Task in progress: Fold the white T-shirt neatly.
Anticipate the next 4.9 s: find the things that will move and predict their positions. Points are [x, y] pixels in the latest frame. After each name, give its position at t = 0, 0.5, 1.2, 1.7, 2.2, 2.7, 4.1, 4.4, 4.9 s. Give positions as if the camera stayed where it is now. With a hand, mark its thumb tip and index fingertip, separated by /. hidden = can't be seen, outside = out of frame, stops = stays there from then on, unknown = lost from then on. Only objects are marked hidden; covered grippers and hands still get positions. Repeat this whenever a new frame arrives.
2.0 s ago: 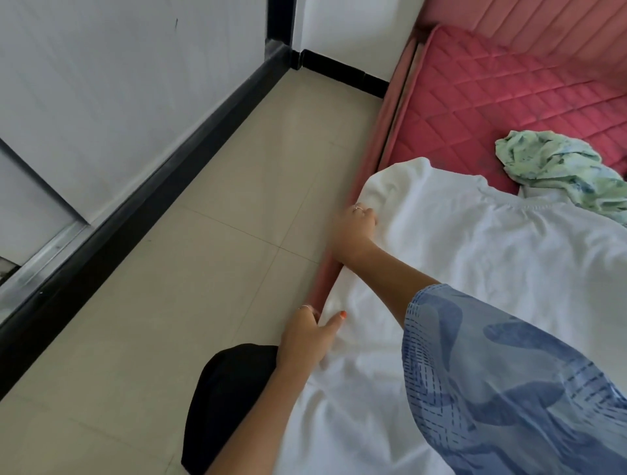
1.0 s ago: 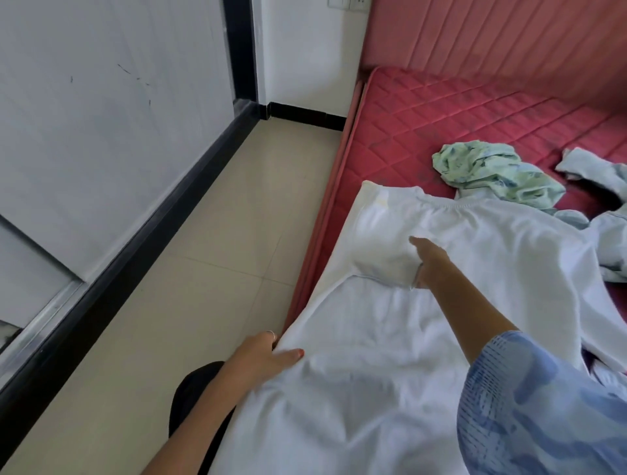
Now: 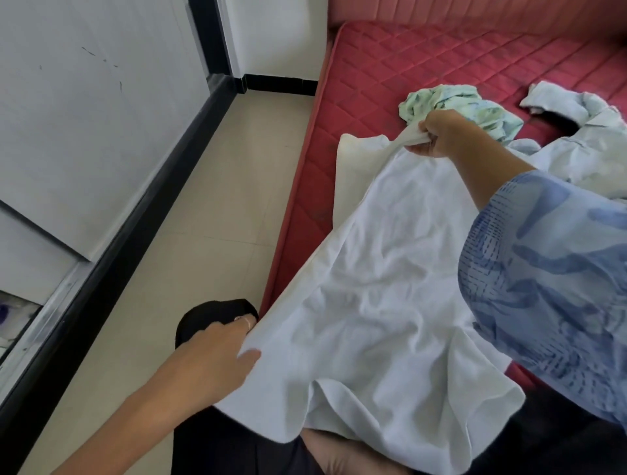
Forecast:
white T-shirt: [402, 284] [422, 289] [431, 300] [459, 311] [466, 336] [484, 347] [484, 366] [469, 345] [466, 344]
left hand: [261, 344]/[258, 323] [435, 430]/[428, 392] [453, 392]/[432, 385] outside/[445, 416] outside/[337, 400] [364, 445]/[363, 434] [290, 417]/[304, 406] [299, 395]/[295, 402] [297, 415]/[315, 401]
right hand: [423, 130]/[418, 127] [479, 135]/[474, 126] [484, 350]/[487, 341] [611, 412]/[581, 401] outside outside outside outside/[457, 471] [384, 449]/[360, 394]

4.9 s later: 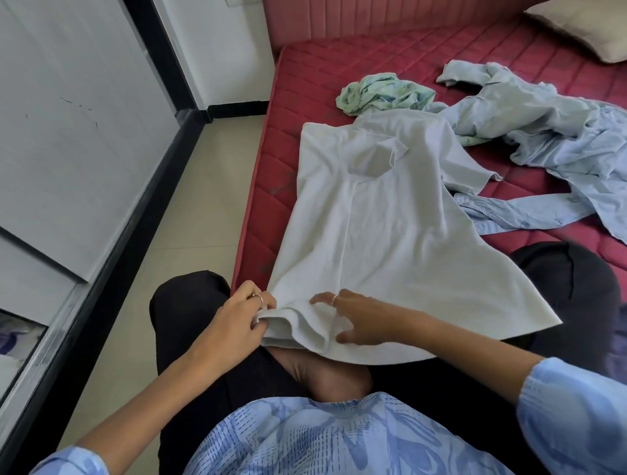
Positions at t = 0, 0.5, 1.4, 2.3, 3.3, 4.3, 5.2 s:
white T-shirt: [382, 240] [385, 234] [377, 223] [373, 225] [355, 214] [338, 237] [337, 235]
left hand: [262, 318]/[275, 306] [260, 349]/[284, 330] [476, 223]/[462, 262] [437, 252]/[466, 255] [371, 223]/[393, 212] [321, 320]/[338, 303] [286, 306]/[261, 322]
right hand: [337, 334]/[315, 302] [363, 312]/[346, 315] [461, 254]/[458, 232] [445, 176]/[443, 185] [461, 123]/[465, 124] [355, 248]/[348, 224] [390, 355]/[352, 321]

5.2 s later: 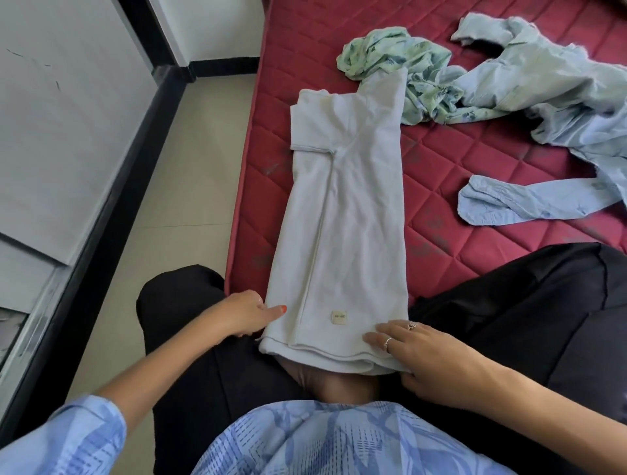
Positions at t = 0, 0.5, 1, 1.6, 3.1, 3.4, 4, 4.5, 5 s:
white T-shirt: [343, 230] [349, 229] [347, 229] [347, 226] [348, 193] [347, 198] [348, 199] [344, 225] [338, 171]
left hand: [286, 308]/[259, 327] [285, 301]/[283, 294] [300, 335]/[295, 307] [265, 320]/[293, 297] [296, 191]/[296, 202] [297, 201]/[298, 222] [294, 258]/[290, 250] [325, 316]/[294, 263] [301, 206]/[306, 189]
right hand: [401, 367]/[359, 327] [401, 341]/[380, 331] [401, 338]/[385, 332] [407, 339]/[387, 334] [395, 170]/[396, 166] [393, 176]/[396, 174] [405, 279]/[410, 243] [433, 304]/[397, 276] [418, 188]/[427, 190]

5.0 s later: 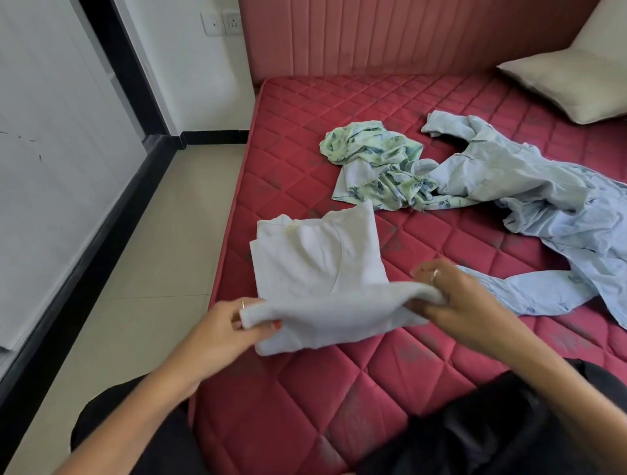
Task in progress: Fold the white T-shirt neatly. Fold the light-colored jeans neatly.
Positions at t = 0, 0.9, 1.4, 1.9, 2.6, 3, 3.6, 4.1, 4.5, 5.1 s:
white T-shirt: [321, 284] [322, 270] [324, 261] [324, 253] [573, 290] outside outside outside outside hidden
left hand: [281, 323]/[287, 306] [271, 251]/[274, 261] [278, 251]/[274, 265] [282, 266]/[263, 261] [378, 203]/[376, 224] outside outside outside outside [485, 218]/[485, 233]
right hand: [405, 304]/[414, 306] [346, 215]/[349, 221] [314, 311]/[316, 278] [330, 278]/[324, 275] [615, 195]/[608, 198] outside unknown

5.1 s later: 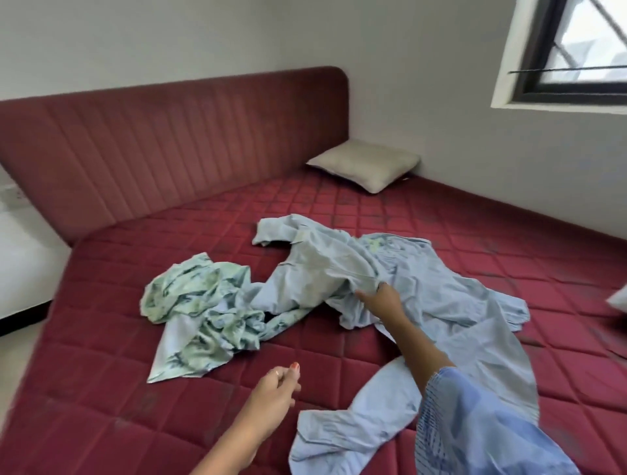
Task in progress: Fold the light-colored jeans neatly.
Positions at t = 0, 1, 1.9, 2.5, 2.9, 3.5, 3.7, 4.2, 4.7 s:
light-colored jeans: [318, 264] [200, 270] [180, 465] [192, 457] [230, 459] [164, 295] [51, 102] outside outside
left hand: [294, 363]/[301, 379] [74, 407]/[153, 407] [93, 428]/[108, 373] outside outside outside unknown
right hand: [357, 292]/[374, 293] outside [6, 430]/[32, 434] [171, 360]/[173, 374] [200, 400]/[237, 377] [224, 113]/[218, 117] outside unknown

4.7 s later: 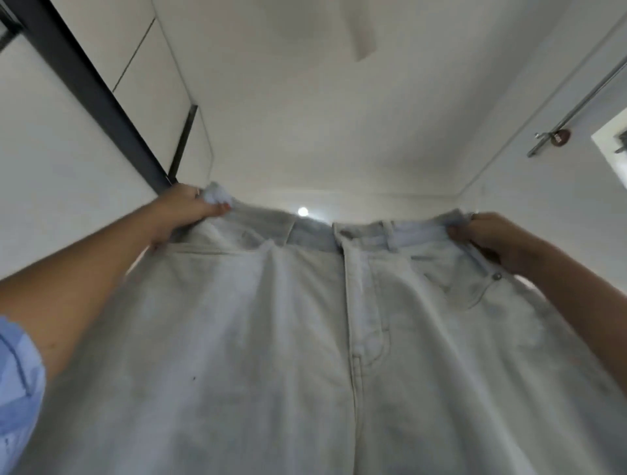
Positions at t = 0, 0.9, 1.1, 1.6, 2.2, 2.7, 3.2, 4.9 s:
light-colored jeans: [343, 353] [318, 369] [309, 369] [366, 353] [325, 390] [305, 398] [323, 413] outside
left hand: [240, 211]/[217, 213] [337, 177]/[337, 216] [321, 206]/[315, 208] [346, 180]/[352, 181] [287, 332]/[264, 316] outside [258, 467]/[261, 466] unknown
right hand: [447, 233]/[448, 238] [333, 209]/[321, 207] [336, 222]/[322, 208] [366, 217]/[372, 220] [320, 202]/[324, 206] [325, 195]/[326, 194] [351, 249]/[352, 250] outside

